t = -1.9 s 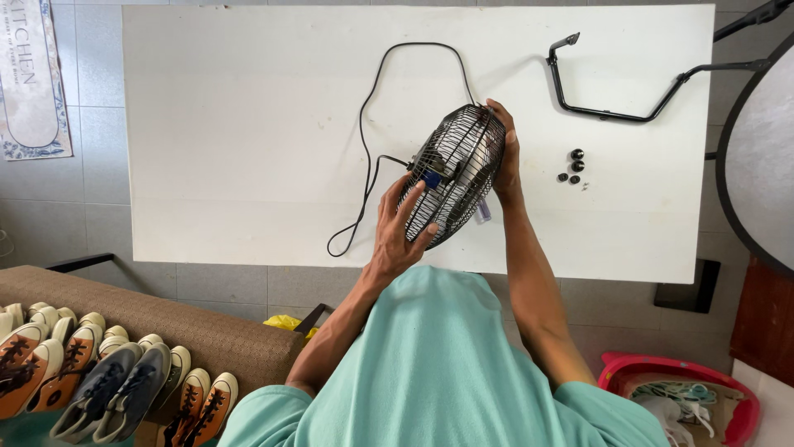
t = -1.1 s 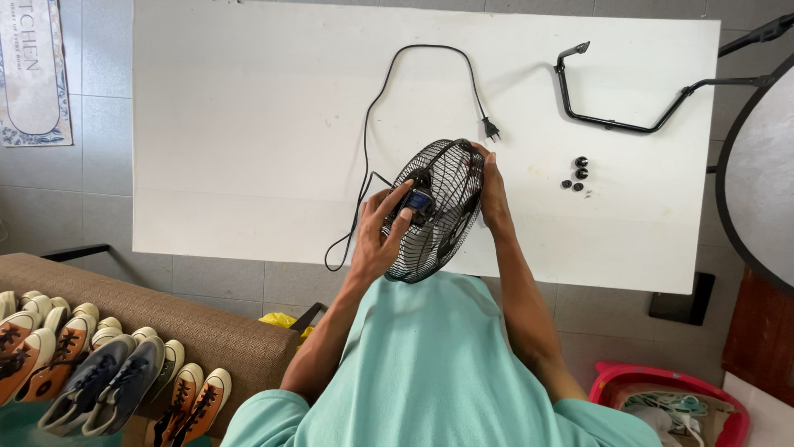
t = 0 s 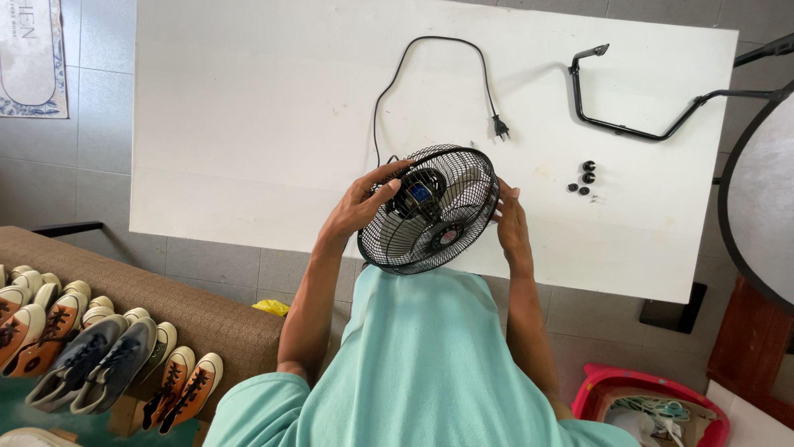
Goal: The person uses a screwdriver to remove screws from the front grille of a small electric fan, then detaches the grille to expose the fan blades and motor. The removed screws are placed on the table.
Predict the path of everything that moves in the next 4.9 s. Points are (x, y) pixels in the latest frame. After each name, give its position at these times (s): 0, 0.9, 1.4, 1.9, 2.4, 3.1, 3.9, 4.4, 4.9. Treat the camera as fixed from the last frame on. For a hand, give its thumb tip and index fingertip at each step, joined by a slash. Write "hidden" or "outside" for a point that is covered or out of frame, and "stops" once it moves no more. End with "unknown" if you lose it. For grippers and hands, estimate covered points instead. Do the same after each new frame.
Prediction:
purple-handled screwdriver: hidden (504, 190) (516, 216) (487, 219) (487, 219) (489, 232) (472, 219) stops
left hand: (399, 183)/(407, 167) (404, 190)/(409, 165) (409, 191)/(415, 169) (413, 191)/(418, 172) (414, 190)/(419, 173) (427, 210)/(428, 184) (412, 200)/(413, 174) stops
right hand: (517, 188)/(497, 177) (502, 208)/(512, 209) (527, 233)/(535, 226) (508, 244)/(514, 231) (511, 240)/(515, 228) (520, 258)/(500, 236) (501, 238)/(476, 220) (489, 239)/(475, 219) (489, 241)/(474, 215)

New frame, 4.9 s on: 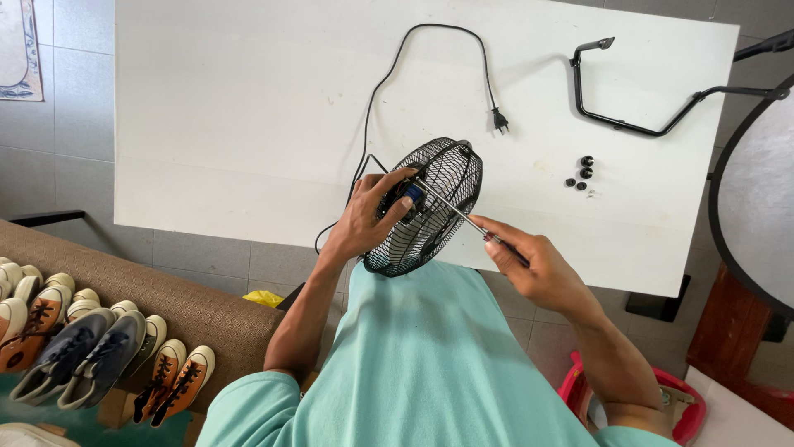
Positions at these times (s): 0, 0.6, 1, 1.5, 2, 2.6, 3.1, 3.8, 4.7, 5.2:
purple-handled screwdriver: (474, 223) (478, 230) (479, 230) (481, 231) (480, 231) (486, 234) (487, 241) (491, 238) (483, 244) (483, 238)
left hand: (411, 200)/(410, 172) (435, 210)/(423, 175) (436, 215)/(423, 180) (437, 215)/(425, 180) (437, 217)/(425, 180) (436, 212)/(425, 178) (438, 215)/(424, 180) (439, 219)/(425, 183) stops
right hand: (489, 246)/(473, 218) (494, 246)/(473, 222) (495, 249)/(475, 224) (495, 260)/(476, 221) (502, 247)/(473, 229) (498, 265)/(498, 241) (520, 251)/(477, 231) (514, 242)/(478, 233) (488, 262)/(475, 230) (502, 249)/(476, 228)

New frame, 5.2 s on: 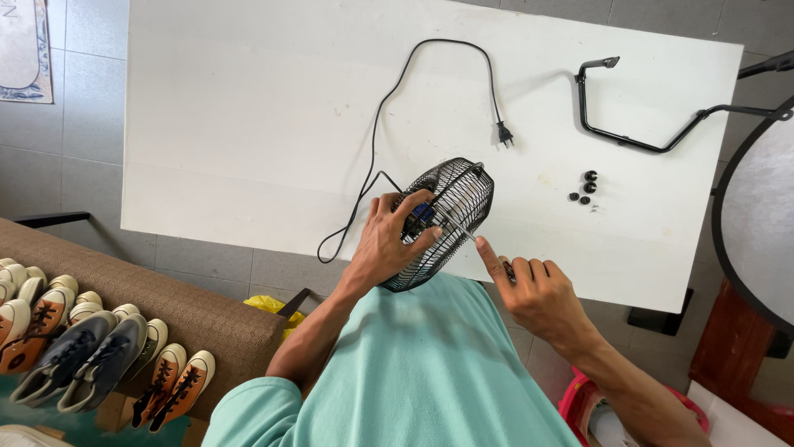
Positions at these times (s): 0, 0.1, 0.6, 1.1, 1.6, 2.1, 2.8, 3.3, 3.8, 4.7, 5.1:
right hand: (505, 264)/(480, 242) (505, 262)/(481, 243) (500, 279)/(504, 264) (518, 255)/(477, 244) (494, 269)/(481, 243) (506, 265)/(481, 247) (505, 275)/(499, 261) (506, 260)/(474, 253) (491, 279)/(479, 247) (500, 276)/(489, 242) (508, 260)/(485, 277)

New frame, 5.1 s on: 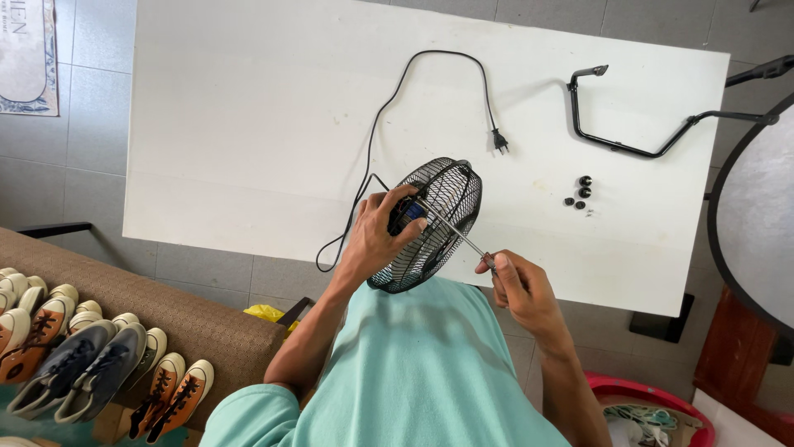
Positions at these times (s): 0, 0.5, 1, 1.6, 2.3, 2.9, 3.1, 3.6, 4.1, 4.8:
purple-handled screwdriver: (473, 246) (471, 241) (471, 246) (474, 249) (484, 255) (487, 254) (496, 257) (486, 253) (487, 250) (492, 247)
left hand: (424, 227)/(413, 193) (425, 227)/(414, 194) (425, 226)/(413, 193) (430, 224)/(418, 195) (428, 224)/(425, 200) (427, 222)/(426, 198) (430, 222)/(428, 200) (427, 218)/(423, 193) stops
right hand: (502, 258)/(480, 276) (487, 268)/(490, 247) (487, 273)/(491, 253) (514, 263)/(477, 260) (496, 279)/(495, 255) (510, 277)/(502, 250) (516, 278)/(508, 254) (523, 263)/(507, 289) (501, 271)/(511, 271) (523, 273)/(529, 247)

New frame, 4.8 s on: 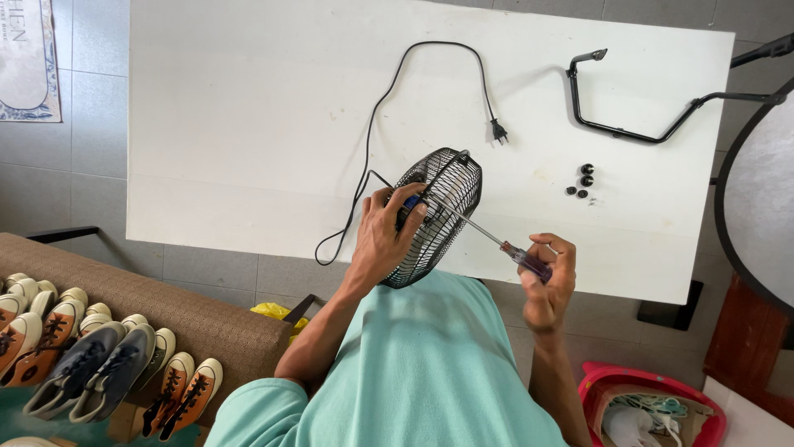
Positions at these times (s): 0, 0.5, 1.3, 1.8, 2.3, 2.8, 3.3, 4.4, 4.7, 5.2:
purple-handled screwdriver: (495, 241) (479, 231) (478, 228) (472, 225) stops
left hand: (424, 208)/(420, 186) (415, 202)/(413, 182) (410, 200)/(408, 181) (402, 199)/(404, 182) (397, 192)/(401, 176) (396, 189)/(396, 175) (400, 190)/(407, 180) stops
right hand: (527, 267)/(533, 240) (515, 239)/(511, 264) (494, 249)/(515, 247) (512, 236)/(506, 241) (484, 243)/(504, 240) (483, 244)/(503, 237) (491, 235)/(503, 231) (488, 239)/(495, 240) (485, 241)/(498, 234) (486, 243)/(501, 234)

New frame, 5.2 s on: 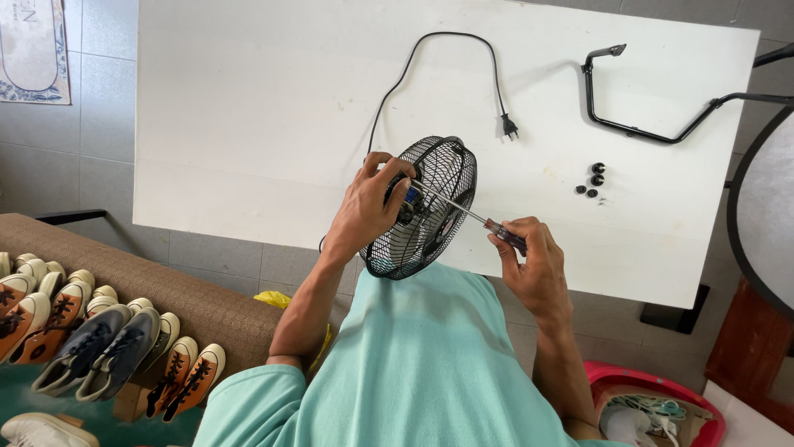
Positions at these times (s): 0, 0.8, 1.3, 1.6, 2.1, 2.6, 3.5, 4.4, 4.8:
purple-handled screwdriver: (473, 216) (471, 218) (470, 223) (472, 222) (471, 219) (473, 222) (472, 223) (519, 200) (504, 183)
right hand: (491, 237)/(506, 228) (514, 235)/(494, 223) (487, 243)/(482, 236) (485, 241)/(488, 229) (487, 239)/(489, 219) (489, 239)/(492, 230) (490, 244)/(492, 229) (523, 224)/(536, 215) (505, 200)/(512, 196)

